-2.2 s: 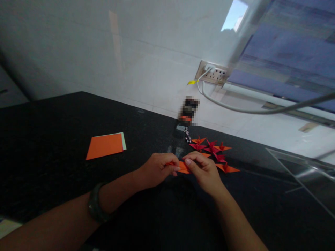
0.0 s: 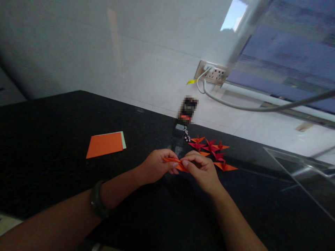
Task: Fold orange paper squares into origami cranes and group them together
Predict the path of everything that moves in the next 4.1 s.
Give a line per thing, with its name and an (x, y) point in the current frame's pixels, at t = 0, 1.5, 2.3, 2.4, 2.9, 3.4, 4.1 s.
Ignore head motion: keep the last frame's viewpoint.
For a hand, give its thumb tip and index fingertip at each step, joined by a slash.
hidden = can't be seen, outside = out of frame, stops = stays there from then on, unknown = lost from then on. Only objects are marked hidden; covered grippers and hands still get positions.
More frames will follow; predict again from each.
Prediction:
orange origami paper crane: (178, 165) (181, 172) (181, 172) (180, 170) (178, 166) (176, 162) (176, 154)
left hand: (179, 164)/(179, 162) (178, 171)/(181, 166) (179, 171)/(180, 167) (179, 169)/(180, 165) (179, 161)/(177, 164) (178, 158)/(175, 161) (178, 158)/(176, 158)
right hand: (184, 162)/(181, 164) (182, 169)/(182, 172) (181, 168)/(181, 171) (181, 166)/(181, 169) (182, 162)/(179, 164) (181, 161)/(179, 165) (176, 161)/(178, 160)

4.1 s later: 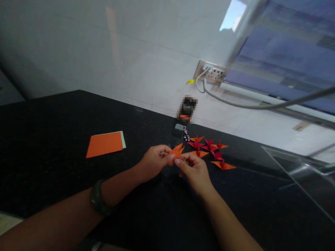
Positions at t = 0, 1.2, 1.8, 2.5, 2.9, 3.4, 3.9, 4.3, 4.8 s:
orange origami paper crane: (175, 153) (175, 161) (171, 158) (171, 158) (173, 158) (176, 165) stops
left hand: (177, 157)/(175, 158) (179, 159)/(176, 161) (174, 150)/(173, 157) (173, 149)/(172, 156) (175, 152)/(175, 158) (178, 161)/(175, 169) (181, 159)/(176, 168) (179, 159)/(176, 170) (179, 160)/(180, 167)
right hand: (176, 160)/(178, 159) (178, 159)/(178, 163) (176, 162)/(172, 162) (175, 164)/(171, 159) (177, 165)/(177, 150) (179, 159)/(178, 164) (177, 159)/(180, 159) (178, 158)/(179, 165) (177, 162)/(177, 166)

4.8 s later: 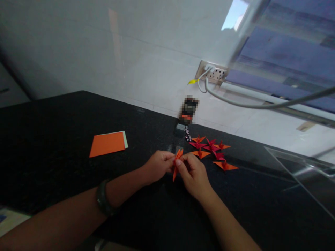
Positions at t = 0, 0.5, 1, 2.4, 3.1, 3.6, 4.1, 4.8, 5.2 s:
orange origami paper crane: (176, 163) (175, 161) (174, 163) (178, 157) (178, 156) (179, 157) (178, 156) (182, 155) (181, 156)
left hand: (181, 161)/(181, 167) (180, 160)/(181, 160) (176, 155)/(178, 157) (180, 154)/(181, 163) (177, 156)/(175, 166) (178, 157)/(175, 167) (176, 153)/(177, 163) (178, 158)/(178, 158) (177, 163)/(180, 160)
right hand: (178, 162)/(179, 166) (180, 162)/(177, 159) (179, 163)/(174, 157) (179, 160)/(179, 165) (175, 161)/(175, 167) (177, 161)/(180, 170) (178, 160)/(177, 163) (182, 159)/(183, 164) (182, 160)/(183, 165)

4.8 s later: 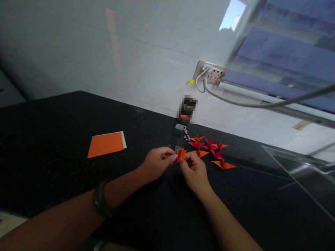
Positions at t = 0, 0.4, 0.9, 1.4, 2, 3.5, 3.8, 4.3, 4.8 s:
left hand: (177, 157)/(177, 157) (176, 163)/(179, 160) (175, 159)/(179, 160) (175, 158)/(175, 155) (177, 158)/(175, 159) (180, 160)/(177, 165) (178, 155)/(176, 166) (178, 154)/(175, 165) (178, 153)/(176, 163)
right hand: (181, 159)/(182, 163) (181, 159)/(182, 164) (180, 160)/(176, 154) (179, 159)/(179, 160) (179, 159)/(179, 161) (181, 158)/(182, 165) (182, 157)/(182, 156) (181, 157)/(183, 155) (179, 160)/(182, 159)

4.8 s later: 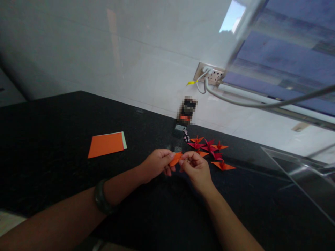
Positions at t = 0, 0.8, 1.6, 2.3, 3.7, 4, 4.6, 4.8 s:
left hand: (178, 153)/(176, 163) (178, 158)/(177, 165) (177, 159)/(176, 164) (177, 155)/(175, 161) (182, 168)/(180, 154) (177, 153)/(180, 157) (179, 155)/(179, 160) (179, 156)/(180, 161)
right hand: (180, 161)/(182, 159) (180, 165)/(181, 165) (179, 164)/(175, 163) (186, 158)/(186, 150) (181, 159)/(178, 162) (182, 156)/(180, 159) stops

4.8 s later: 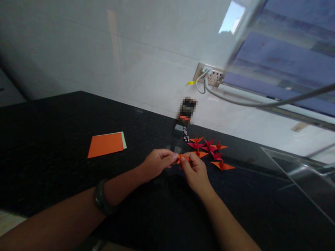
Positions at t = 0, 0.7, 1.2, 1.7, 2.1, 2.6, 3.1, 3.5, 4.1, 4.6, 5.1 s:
orange origami paper crane: (180, 158) (177, 158) (179, 154) (182, 156) (181, 158) (180, 158) (180, 155) (181, 155) (179, 155) (180, 162) (174, 154)
left hand: (178, 156)/(179, 161) (177, 161)/(180, 158) (175, 154)/(176, 159) (176, 156)/(175, 161) (177, 156)/(176, 161) (177, 158)/(176, 165) (175, 154)/(174, 160) (175, 152)/(170, 159) (175, 152)/(172, 157) (181, 160)/(183, 158) (179, 157)/(177, 152)
right hand: (182, 157)/(180, 162) (181, 158)/(180, 163) (185, 153)/(184, 157) (187, 153)/(185, 156) (185, 153)/(184, 157) (182, 156)/(180, 159) (185, 153)/(186, 159) (187, 151)/(189, 159) (185, 157)/(187, 163) (186, 160)/(187, 167) (180, 160)/(179, 159)

